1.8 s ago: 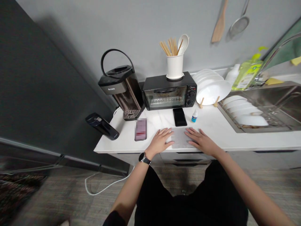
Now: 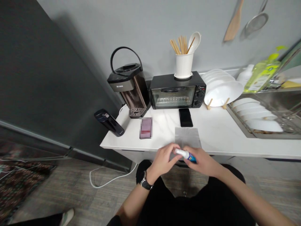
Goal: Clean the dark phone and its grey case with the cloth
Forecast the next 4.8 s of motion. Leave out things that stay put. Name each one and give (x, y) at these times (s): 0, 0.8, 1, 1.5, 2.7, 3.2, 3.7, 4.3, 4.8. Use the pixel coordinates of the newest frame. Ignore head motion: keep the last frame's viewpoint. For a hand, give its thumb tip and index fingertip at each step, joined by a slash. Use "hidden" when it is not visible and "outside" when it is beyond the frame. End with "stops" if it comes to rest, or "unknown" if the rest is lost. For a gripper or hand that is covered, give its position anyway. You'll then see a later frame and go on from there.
small white and blue spray bottle: (187, 155) (189, 179) (189, 181) (191, 192) (217, 174) (198, 137) (197, 135) (204, 128) (210, 122)
left hand: (182, 157)/(180, 150) (190, 185)/(179, 176) (190, 188)/(179, 178) (192, 202)/(178, 188) (171, 131)/(165, 137) (170, 131)/(164, 138) (169, 130)/(164, 137) (183, 148)/(173, 152) (195, 177)/(180, 170)
right hand: (184, 159)/(183, 157) (185, 182)/(188, 180) (184, 186)/(187, 182) (185, 200)/(186, 192) (216, 164)/(206, 159) (194, 138)/(189, 130) (194, 136)/(190, 129) (196, 153)/(188, 144) (189, 175)/(178, 166)

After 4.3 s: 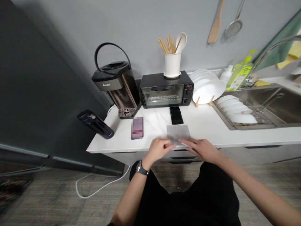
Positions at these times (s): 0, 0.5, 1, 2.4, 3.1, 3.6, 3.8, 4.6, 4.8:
small white and blue spray bottle: (194, 123) (199, 117) (204, 111) (201, 108) stops
dark phone: (176, 116) (176, 116) (176, 116) hidden (190, 171) (189, 179) (187, 182) (184, 156) (189, 158)
left hand: (175, 144)/(166, 148) (187, 169)/(173, 164) (166, 162)/(166, 158) unknown
right hand: (187, 147)/(179, 139) (181, 168)/(171, 161) (198, 115)/(208, 102) (190, 130)/(187, 127) (194, 152)/(187, 156) (201, 163)/(188, 161) (201, 176)/(191, 163) (199, 146)/(184, 138) (196, 144)/(187, 137)

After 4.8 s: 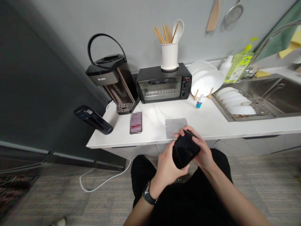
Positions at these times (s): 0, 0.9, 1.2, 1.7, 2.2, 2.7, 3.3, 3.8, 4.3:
dark phone: (186, 149) (176, 141) (170, 150) (175, 150) (174, 149) (179, 149) (180, 148) (172, 144) (183, 151)
left hand: (186, 164)/(177, 140) (174, 156)/(169, 135) (175, 168)/(164, 144) (178, 167)/(169, 141) (177, 166)/(167, 143) (185, 163)/(170, 140) (185, 167)/(172, 143) (168, 158)/(165, 139) (176, 164)/(172, 141)
right hand: (192, 135)/(183, 129) (184, 132)/(177, 122) (175, 138)/(164, 129) (183, 122)/(175, 132) (179, 131)/(169, 132) (184, 134)/(177, 130) (192, 134)/(173, 130) (183, 134)/(174, 133) (179, 134)/(179, 142)

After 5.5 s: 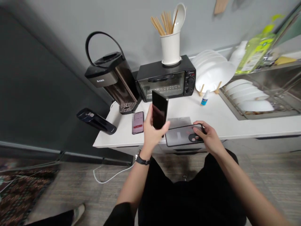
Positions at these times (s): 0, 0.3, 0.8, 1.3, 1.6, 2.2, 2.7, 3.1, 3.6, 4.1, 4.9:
grey cleaning cloth: (179, 123) (179, 123) (179, 123) (185, 127) (195, 114) (179, 124) (171, 124) (168, 127) (170, 128) (171, 128) (186, 127)
dark phone: (159, 110) (180, 104) (176, 106) stops
grey phone case with black rim: (185, 135) (197, 127) (193, 127) (169, 128) (181, 126) (180, 126) (181, 125) (181, 127) (183, 128) (183, 129) (183, 130)
left hand: (170, 122)/(155, 103) (178, 111)/(178, 99) (179, 121)/(178, 106) (167, 138)/(162, 123) (177, 137)/(173, 120) (173, 135)/(168, 116) (173, 135)/(170, 116) (173, 136)/(170, 118) (174, 136)/(172, 119) (176, 138)/(171, 118) (177, 139)/(172, 122)
right hand: (193, 127)/(194, 124) (205, 121)/(204, 118) (199, 121)/(200, 118) (190, 119)/(191, 119) (196, 120)/(195, 119) (180, 137)/(177, 129) (172, 139)/(170, 130) (168, 138)/(168, 130) (168, 141)/(169, 133) (169, 140)/(170, 131) (185, 135)/(184, 127)

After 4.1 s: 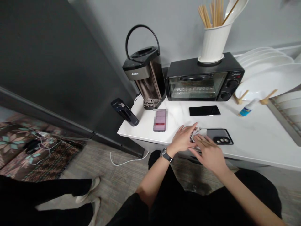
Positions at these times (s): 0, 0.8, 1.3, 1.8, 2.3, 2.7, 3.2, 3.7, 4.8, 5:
grey cleaning cloth: (199, 133) (218, 136) (216, 135) (211, 135) (203, 135) (210, 134) (208, 135) (203, 137) (203, 139) (200, 138)
right hand: (193, 146)/(194, 136) (214, 145)/(213, 136) (210, 145)/(211, 134) (207, 144)/(209, 134) (200, 147)/(201, 136) (206, 145)/(208, 133) (205, 146)/(207, 134) (202, 149)/(202, 136) (207, 146)/(205, 135) (207, 145)/(205, 135)

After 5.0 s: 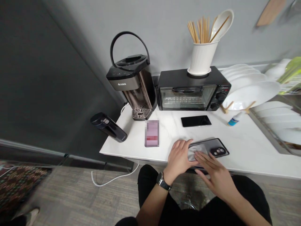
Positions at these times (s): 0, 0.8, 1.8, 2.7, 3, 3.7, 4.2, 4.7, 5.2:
grey cleaning cloth: (197, 153) (198, 150) (205, 148) (195, 153) (202, 150) (213, 139) (197, 149) (218, 140) (208, 151)
left hand: (201, 162)/(194, 140) (199, 158)/(196, 139) (199, 159)/(195, 140) (198, 157)/(195, 139) (199, 156)/(196, 138) (200, 155)/(195, 137) (200, 157)/(197, 136) stops
right hand: (205, 161)/(202, 149) (203, 159)/(200, 149) (205, 158)/(201, 149) (202, 158)/(200, 147) (202, 156)/(200, 146) (203, 151)/(203, 140) (204, 160)/(199, 147) (210, 155)/(205, 145) (214, 164)/(205, 154)

